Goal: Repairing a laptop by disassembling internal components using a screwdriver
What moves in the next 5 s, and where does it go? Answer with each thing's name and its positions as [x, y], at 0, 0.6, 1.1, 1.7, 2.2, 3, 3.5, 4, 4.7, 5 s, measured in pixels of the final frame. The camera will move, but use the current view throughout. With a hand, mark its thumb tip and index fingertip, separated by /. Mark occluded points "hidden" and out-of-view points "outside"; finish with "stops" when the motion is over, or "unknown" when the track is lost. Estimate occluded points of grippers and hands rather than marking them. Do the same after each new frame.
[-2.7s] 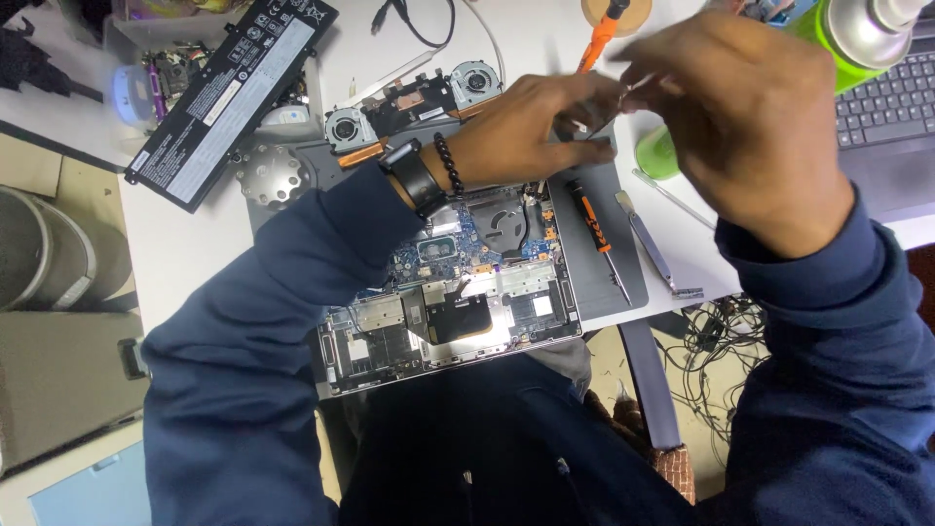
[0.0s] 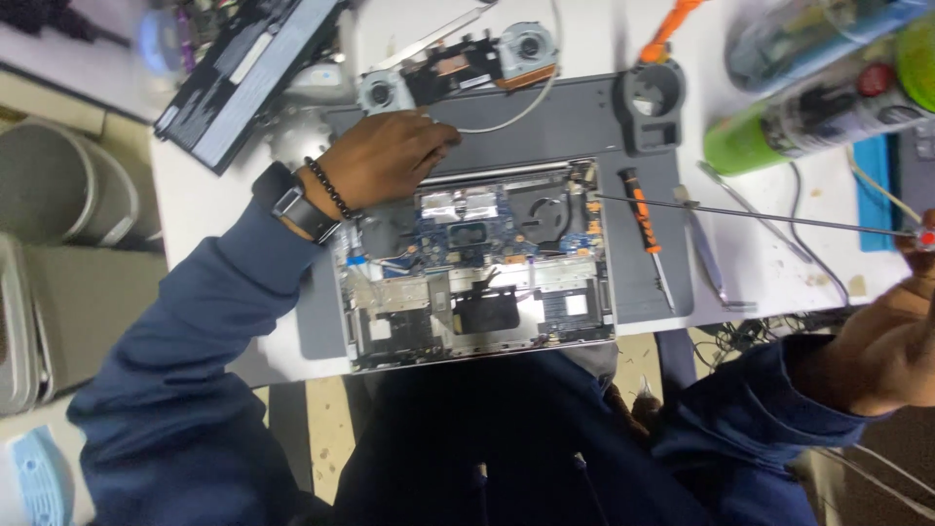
long red-handled screwdriver: hidden hidden [738, 351] [684, 375] [764, 355] hidden hidden hidden [764, 253] [756, 224]
left hand: [440, 154]/[457, 140] [412, 146]/[421, 134] [308, 201]/[310, 188] [598, 181]/[577, 184] [563, 318]/[603, 312] [393, 222]/[433, 253] [455, 365]/[523, 408] [530, 382]/[542, 396] [544, 347]/[509, 334] [542, 348]/[524, 340]

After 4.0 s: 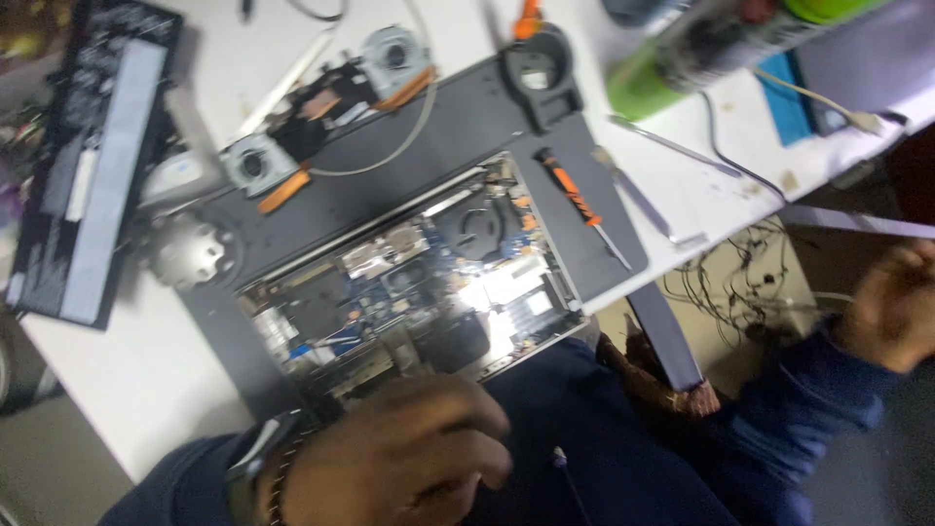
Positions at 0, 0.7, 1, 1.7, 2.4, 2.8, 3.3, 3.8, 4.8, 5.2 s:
long red-handled screwdriver: hidden [681, 185] [662, 167] [650, 150] [651, 170] stops
thin metal spudger: [675, 145] [675, 145] [675, 145] [675, 145] [695, 135] [702, 155] [562, 223] [550, 209] [540, 209] [551, 204]
left hand: [480, 472]/[499, 475] [492, 401]/[451, 406] [494, 394]/[474, 391] [497, 417]/[467, 406] [497, 410]/[462, 411] [490, 401]/[458, 400] [491, 401]/[498, 379] [497, 421]/[504, 384] stops
right hand: [917, 254]/outside [727, 219]/[754, 223] [688, 208]/[707, 202] [687, 165]/[688, 147] [660, 162]/[710, 162] [707, 162]/[720, 156] [575, 234]/[575, 231] [578, 227]/[559, 211] [555, 229]/[548, 217] [579, 228]/[566, 210]

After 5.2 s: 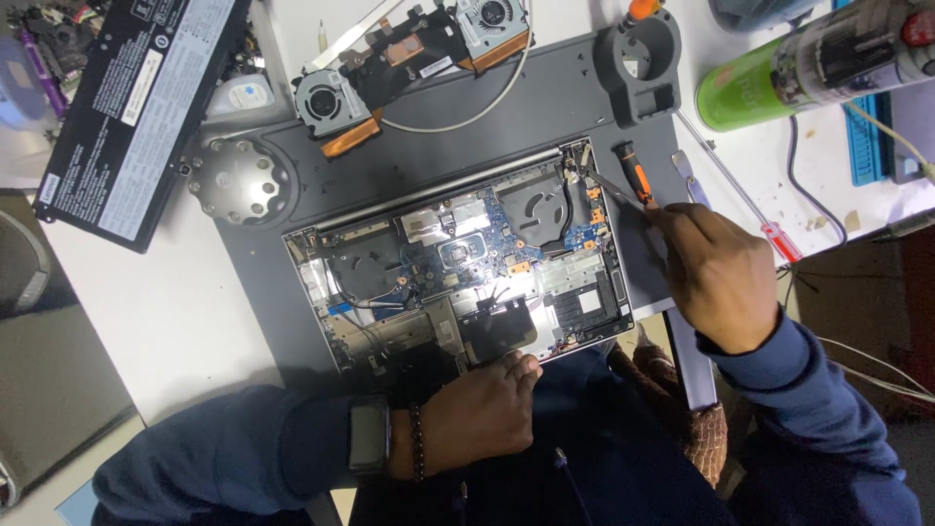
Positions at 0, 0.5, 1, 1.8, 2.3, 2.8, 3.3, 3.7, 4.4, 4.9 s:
thin metal spudger: [637, 203] [641, 201] [625, 210] [623, 214] [626, 205] [630, 204] [645, 197] [654, 193] [664, 147] [579, 177]
left hand: [528, 407]/[542, 375] [532, 417]/[542, 380] [534, 414]/[544, 377] [587, 358]/[603, 334] [588, 379]/[602, 353] [582, 379]/[600, 352] [585, 381]/[600, 356] [583, 377]/[598, 358] [580, 384]/[596, 355] [581, 374]/[600, 355]
right hand: [662, 233]/[652, 212] [666, 223]/[656, 213] [639, 232]/[637, 224] [633, 252]/[633, 225] [643, 236]/[642, 219] [647, 228]/[643, 211] [672, 226]/[658, 204] [692, 215]/[665, 194] [675, 187]/[688, 153] [587, 181]/[584, 162]

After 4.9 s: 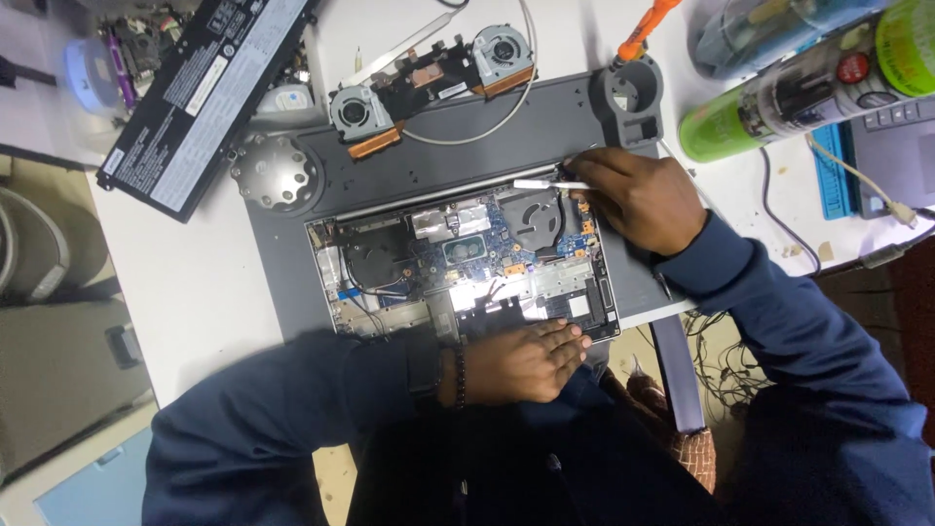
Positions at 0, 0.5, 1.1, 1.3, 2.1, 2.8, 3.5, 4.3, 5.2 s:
thin metal spudger: [571, 186] [569, 200] [567, 202] [569, 193] [904, 302] [819, 274] [869, 251] [602, 179] [644, 164]
left hand: [569, 373]/[587, 356] [567, 378]/[592, 348] [568, 369]/[592, 327] stops
right hand: [578, 189]/[576, 172] [594, 180]/[577, 164] [591, 187]/[571, 160] [586, 180]/[572, 157] [790, 309]/[780, 314] [706, 315]/[692, 306] [723, 281]/[732, 269] [609, 171]/[568, 129] [619, 178]/[636, 162]

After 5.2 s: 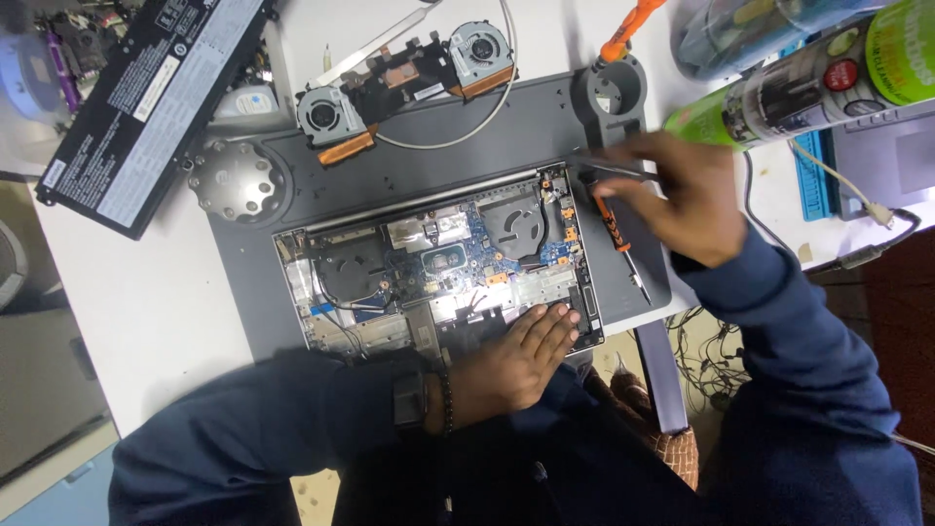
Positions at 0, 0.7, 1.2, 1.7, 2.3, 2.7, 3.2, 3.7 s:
thin metal spudger: [625, 171] [778, 234] [730, 206] stops
blue laptop motherboard: [451, 259] [451, 259] [451, 259] [451, 259] [461, 258] [467, 260] [467, 252] [461, 241]
left hand: [555, 372]/[578, 334] [554, 411]/[585, 383] [392, 414]/[395, 384] [381, 322]/[386, 281] [392, 334]/[394, 252] [392, 338]/[382, 273] [389, 338]/[352, 279] [364, 314]/[321, 285]
right hand: [600, 185]/[617, 168] [748, 254]/[774, 196] [752, 180]/[752, 178] [744, 234]/[747, 220] [661, 296]/[666, 280] [615, 296]/[624, 280] [570, 268]/[591, 258] [571, 275]/[577, 275]

